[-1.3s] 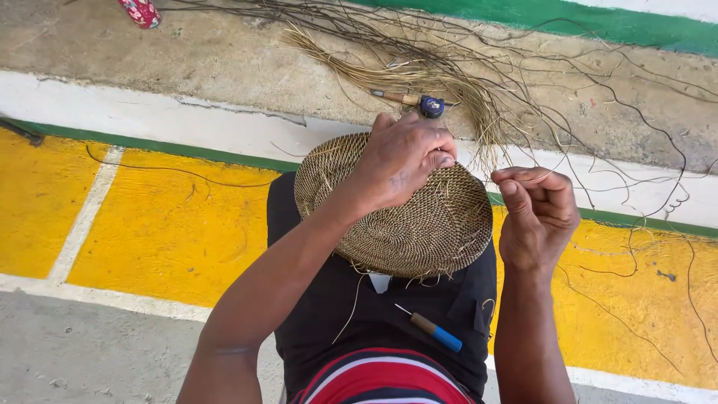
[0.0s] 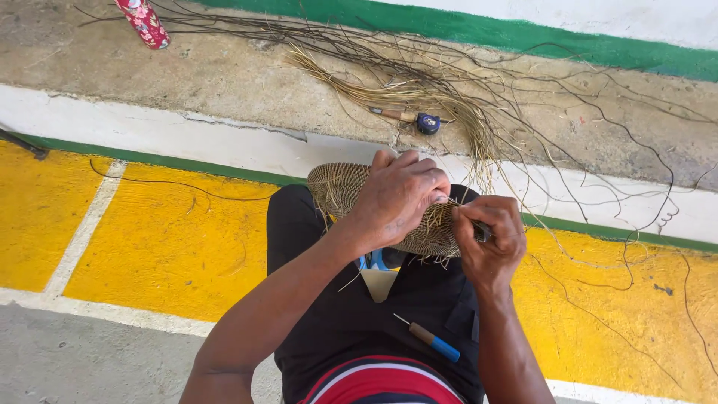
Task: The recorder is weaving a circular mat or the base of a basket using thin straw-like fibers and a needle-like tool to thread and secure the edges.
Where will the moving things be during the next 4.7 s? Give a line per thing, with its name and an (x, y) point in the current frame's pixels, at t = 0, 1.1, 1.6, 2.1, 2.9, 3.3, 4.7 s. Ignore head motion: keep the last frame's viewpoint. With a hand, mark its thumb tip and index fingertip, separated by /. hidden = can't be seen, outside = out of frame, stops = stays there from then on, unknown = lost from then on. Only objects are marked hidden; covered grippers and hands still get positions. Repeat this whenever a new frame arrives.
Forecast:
round woven straw mat: (402, 213) (393, 226) (389, 229) (386, 222) (382, 203) (386, 207) (383, 221)
blue-handled awl: (432, 340) (432, 340) (432, 340) (432, 340) (426, 342) (458, 229) (443, 252)
thin straw weaving strand: (455, 202) (464, 201) (471, 181) (476, 199) (485, 236) stops
left hand: (440, 198)/(441, 196) (441, 209)/(443, 209) (446, 197)/(444, 196) (443, 188)/(459, 190) (418, 163)/(421, 161) (424, 187)/(415, 170) (422, 207)/(416, 191)
right hand: (456, 212)/(467, 209) (478, 196)/(469, 189) (521, 124)/(505, 140) unknown

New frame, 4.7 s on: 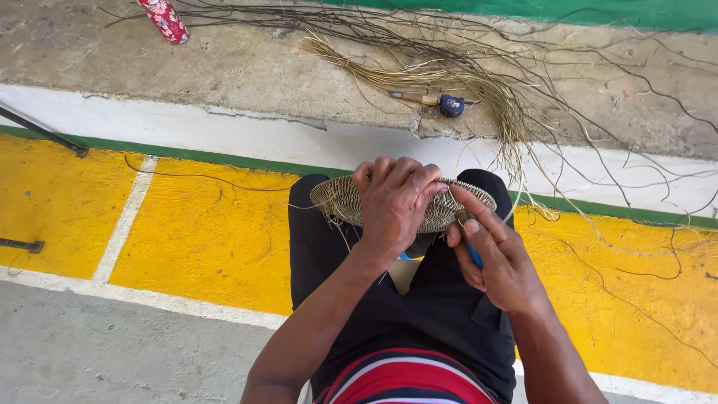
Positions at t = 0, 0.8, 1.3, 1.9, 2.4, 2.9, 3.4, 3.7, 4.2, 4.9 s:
round woven straw mat: (404, 204) (402, 202) (401, 209) (401, 207) (402, 203) (402, 202) (402, 200) (414, 191) (429, 217) (431, 221)
blue-handled awl: (468, 238) (461, 237) (457, 241) (450, 238) (444, 232) (441, 228) (440, 270) (449, 343) (463, 349) (463, 349)
thin straw weaving strand: (513, 204) (513, 204) (513, 204) (513, 204) (513, 204) (513, 204) (517, 170) (520, 151) (524, 122) (526, 168)
left hand: (446, 189)/(439, 173) (441, 189)/(433, 171) (436, 190)/(425, 172) (434, 191)/(424, 174) (431, 189)/(422, 173) (426, 183)/(410, 167) (422, 169)/(411, 153) (448, 157)/(438, 150) (462, 152)/(463, 144) (456, 171)/(505, 157)
right hand: (470, 223)/(454, 192) (467, 217)/(449, 189) (462, 223)/(446, 194) (458, 218)/(443, 191) (455, 216)/(441, 187) (449, 212)/(436, 183) (448, 278)/(439, 246) (463, 338)/(452, 321) (527, 123)/(517, 131) (536, 181)/(550, 171)

